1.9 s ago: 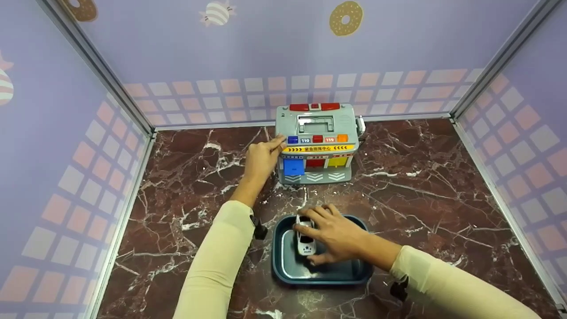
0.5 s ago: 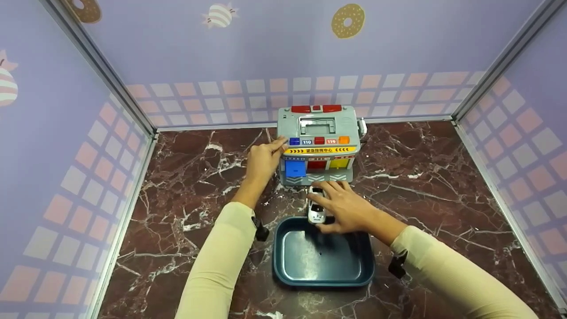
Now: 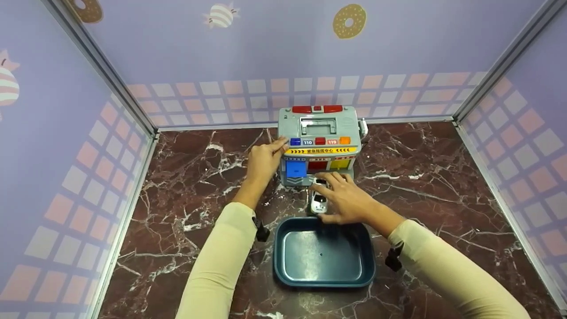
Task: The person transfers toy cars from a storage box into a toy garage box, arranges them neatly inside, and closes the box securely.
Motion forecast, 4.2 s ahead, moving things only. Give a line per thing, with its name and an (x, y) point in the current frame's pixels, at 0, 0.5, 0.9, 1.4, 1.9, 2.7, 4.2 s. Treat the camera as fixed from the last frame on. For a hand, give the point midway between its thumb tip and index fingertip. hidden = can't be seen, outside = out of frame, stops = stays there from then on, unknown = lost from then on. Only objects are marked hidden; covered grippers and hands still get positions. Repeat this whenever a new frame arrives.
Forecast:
white toy police car: (319, 197) (317, 192) (312, 194) (302, 196) (298, 194) (297, 191) (296, 180)
right hand: (310, 196) (308, 193) (304, 195) (294, 198) (291, 196) (291, 194) (296, 188)

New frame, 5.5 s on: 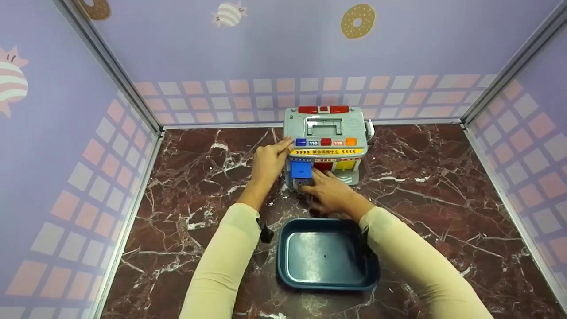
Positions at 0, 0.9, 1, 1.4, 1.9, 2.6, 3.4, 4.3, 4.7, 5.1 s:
right hand: (301, 193) (299, 190) (299, 190) (300, 188) (298, 187) (304, 185) (309, 193) (299, 163) (297, 163) (294, 162)

